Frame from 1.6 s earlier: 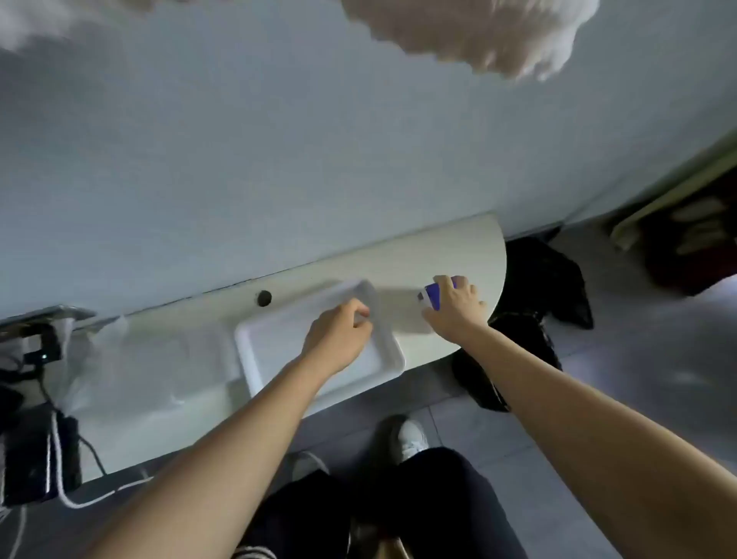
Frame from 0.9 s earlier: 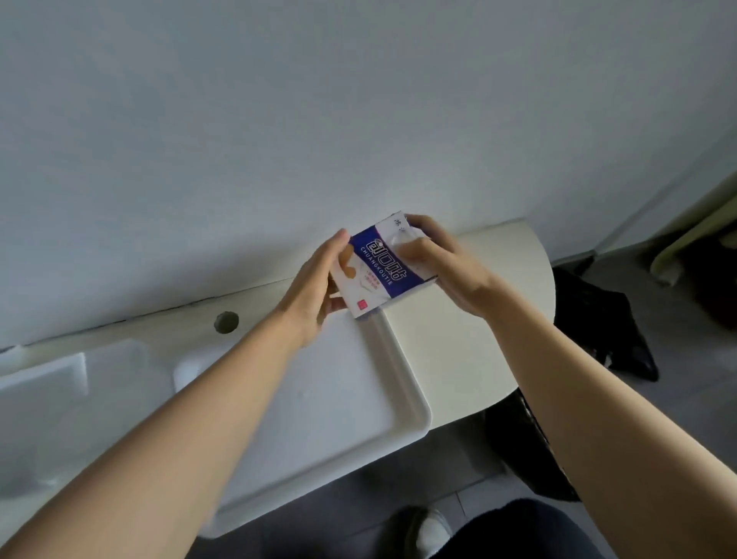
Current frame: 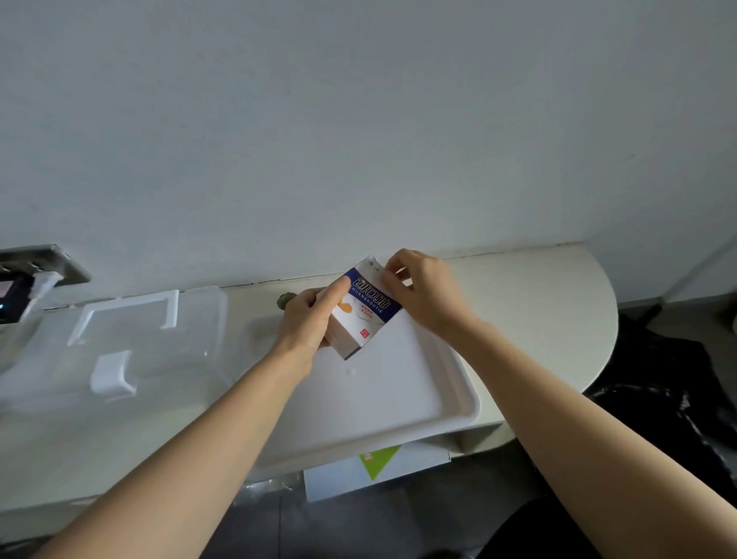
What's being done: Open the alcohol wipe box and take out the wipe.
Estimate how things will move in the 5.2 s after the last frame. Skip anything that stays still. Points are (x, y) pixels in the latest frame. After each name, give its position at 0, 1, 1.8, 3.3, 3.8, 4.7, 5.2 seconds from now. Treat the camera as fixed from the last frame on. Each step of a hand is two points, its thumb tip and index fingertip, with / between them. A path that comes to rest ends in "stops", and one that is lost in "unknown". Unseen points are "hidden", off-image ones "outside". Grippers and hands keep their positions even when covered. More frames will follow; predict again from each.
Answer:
blue and white wipe carton: (363, 307) (360, 314) (400, 303) (503, 310) stops
transparent lidded storage box: (121, 352) (121, 352) (121, 352) (125, 373) (126, 384) (123, 371) (118, 382)
left hand: (346, 278)/(348, 298) (341, 299)/(338, 310) (373, 271)/(405, 289) (101, 403)/(109, 414) (62, 369)/(88, 376) (135, 406)/(139, 408) (192, 372)/(195, 364)
right hand: (385, 270)/(388, 277) (382, 268)/(398, 266) (404, 290)/(417, 256) (164, 396)/(143, 334) (153, 382)/(152, 328) (170, 286)/(225, 229) (246, 312)/(240, 299)

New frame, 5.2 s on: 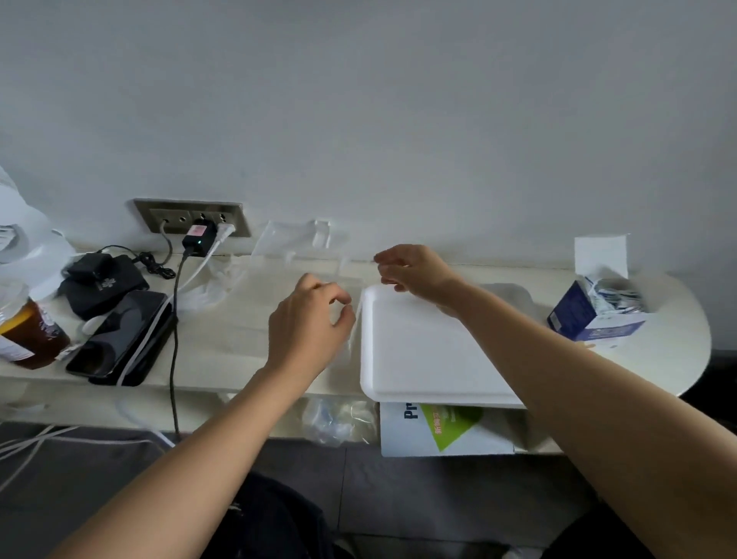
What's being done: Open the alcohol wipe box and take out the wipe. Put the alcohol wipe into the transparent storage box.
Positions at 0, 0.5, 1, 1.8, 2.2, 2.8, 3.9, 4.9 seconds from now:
blue and white wipe carton: (598, 309) (581, 312) (555, 264) (464, 278) (460, 283) (455, 276) (416, 282) (417, 287)
stack of blue and white wipe packets: hidden hidden hidden hidden hidden (505, 257) (488, 332) (465, 334)
left hand: (348, 303)/(347, 300) (491, 324)/(491, 315) (535, 307)/(500, 247) (465, 311)/(475, 272) (456, 308)/(451, 271) (453, 310)/(440, 272) (426, 313)/(414, 284) (443, 346)/(443, 319)
right hand: (383, 270)/(376, 261) (592, 300)/(604, 287) (574, 257)/(592, 261) (469, 274)/(484, 272) (482, 266)/(497, 278) (492, 256)/(496, 267) (497, 325)/(498, 326) (489, 320)/(484, 319)

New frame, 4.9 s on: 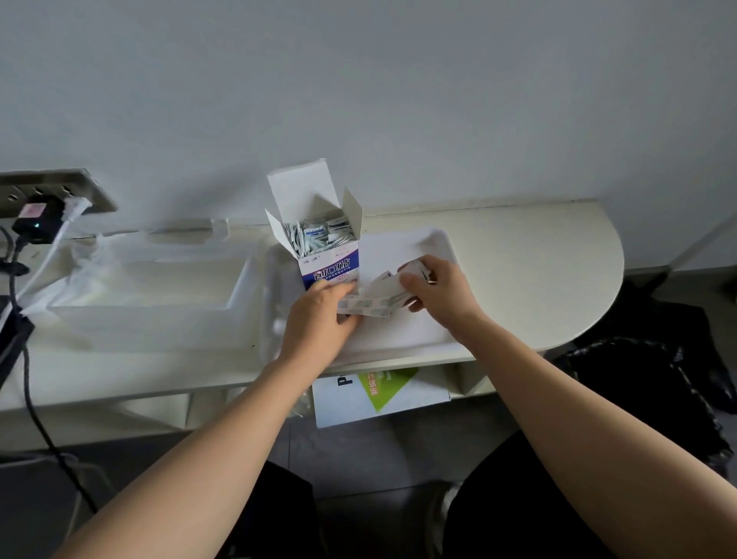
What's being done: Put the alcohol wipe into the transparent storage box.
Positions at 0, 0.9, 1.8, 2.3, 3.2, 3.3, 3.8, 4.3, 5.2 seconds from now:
stack of blue and white wipe packets: (382, 294) (391, 299) (391, 291) (388, 292) (370, 305) (370, 306) (395, 295) (386, 304) (388, 303)
pale wipe packets: hidden (348, 285) (343, 299) (349, 310) (347, 311) (347, 311) (345, 312) (325, 311) (292, 322)
left hand: (359, 311)/(358, 281) (354, 300)/(342, 294) (347, 315)/(341, 303) (349, 323)/(350, 307) (372, 330)/(362, 287) (366, 324)/(358, 307) (337, 318)/(334, 320) (307, 315)/(305, 313) (372, 307)/(362, 278)
right hand: (406, 275)/(402, 274) (394, 308)/(393, 286) (410, 281)/(401, 289) (400, 278)/(401, 279) (379, 319)/(379, 315) (376, 324)/(377, 321) (416, 288)/(413, 290) (408, 293)/(405, 298) (409, 304)/(407, 301)

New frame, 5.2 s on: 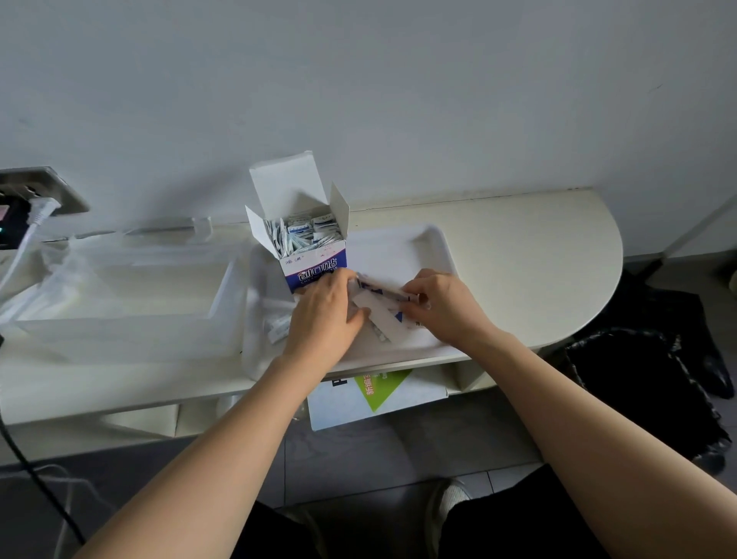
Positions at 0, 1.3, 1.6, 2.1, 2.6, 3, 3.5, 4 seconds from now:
stack of blue and white wipe packets: (382, 302) (379, 286) (407, 274) (392, 297) (417, 277) (406, 295) (409, 291) (420, 286)
pale wipe packets: (279, 328) (279, 328) (279, 328) (279, 328) (279, 328) (279, 328) (316, 321) (278, 339)
left hand: (365, 307)/(354, 277) (373, 302)/(375, 297) (377, 308)/(374, 298) (384, 308)/(365, 290) (365, 301)/(365, 304) (384, 299)/(384, 300) (281, 311)/(287, 318) (389, 319)/(383, 292)
right hand: (404, 302)/(401, 300) (384, 296)/(385, 277) (421, 271)/(414, 267) (401, 295)/(396, 295) (432, 277)/(424, 277) (413, 299)/(405, 297) (418, 294)/(412, 297) (427, 289)/(420, 285)

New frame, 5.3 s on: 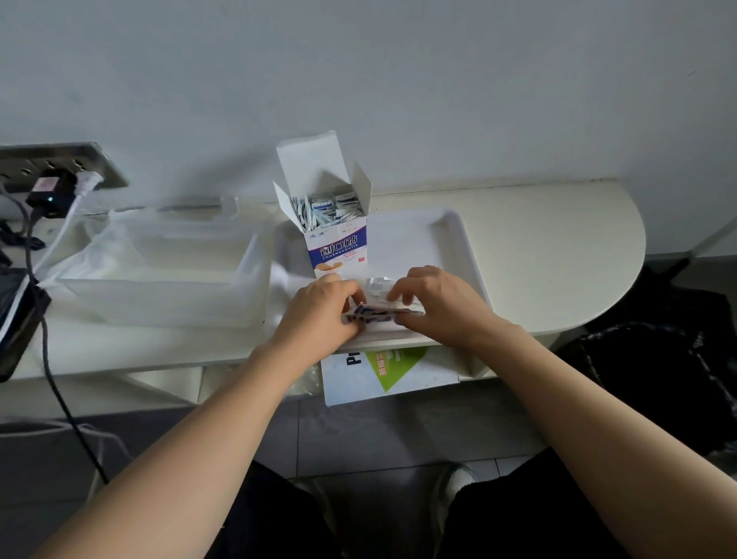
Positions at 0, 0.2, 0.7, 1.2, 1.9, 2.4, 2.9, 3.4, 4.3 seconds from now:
stack of blue and white wipe packets: (380, 311) (378, 309) (378, 312) (379, 307) (265, 247) (186, 277) (169, 291) (148, 306) (155, 342)
left hand: (358, 322)/(360, 304) (383, 306)/(369, 304) (369, 320)/(374, 308) (366, 312)/(372, 309) (189, 307)/(198, 299) (140, 261)/(171, 270) (147, 262)/(163, 293) (101, 304)/(92, 296) (94, 299)/(93, 301)
right hand: (393, 310)/(388, 294) (393, 313)/(389, 305) (394, 315)/(388, 308) (398, 312)/(391, 306) (281, 267)/(286, 273) (208, 275)/(208, 288) (186, 277)/(200, 294) (162, 294)/(179, 304) (139, 317)/(168, 326)

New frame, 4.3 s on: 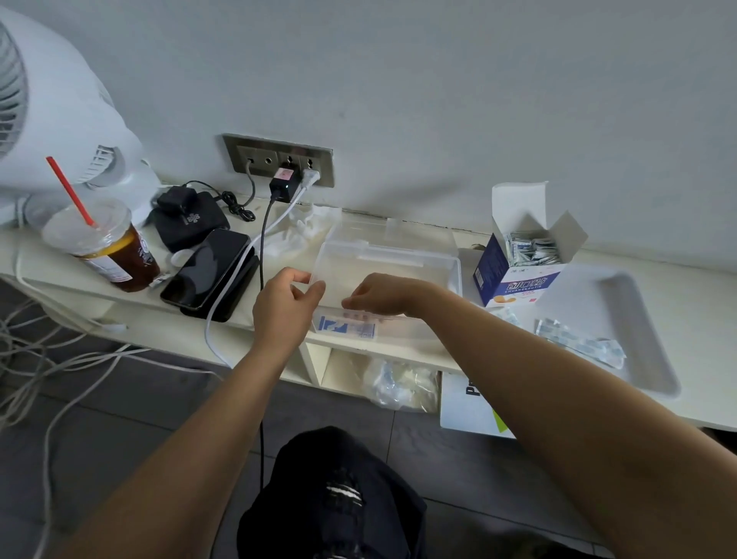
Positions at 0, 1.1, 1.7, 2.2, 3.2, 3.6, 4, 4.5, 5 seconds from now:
pale wipe packets: (504, 317) (513, 329) (514, 331) (518, 344) (513, 332) (526, 337) (506, 339) (513, 348) (545, 319)
pale wipe packets: (579, 343) (572, 338) (618, 313) (588, 322) (607, 298) (588, 317) (586, 325) (581, 329) (659, 299)
left hand: (322, 277)/(313, 277) (502, 339)/(498, 315) (507, 325)/(514, 314) (530, 317)/(544, 326) (526, 319)/(534, 312) (546, 324)/(550, 313) (520, 326)/(536, 316) (553, 329)/(557, 334) (558, 325)/(558, 321)
right hand: (343, 300)/(353, 313) (575, 350)/(577, 321) (603, 316)/(608, 313) (569, 323)/(572, 317) (599, 315)/(607, 323) (582, 327)/(564, 329) (586, 341)/(603, 336) (575, 339)/(581, 323) (647, 318)/(664, 306)

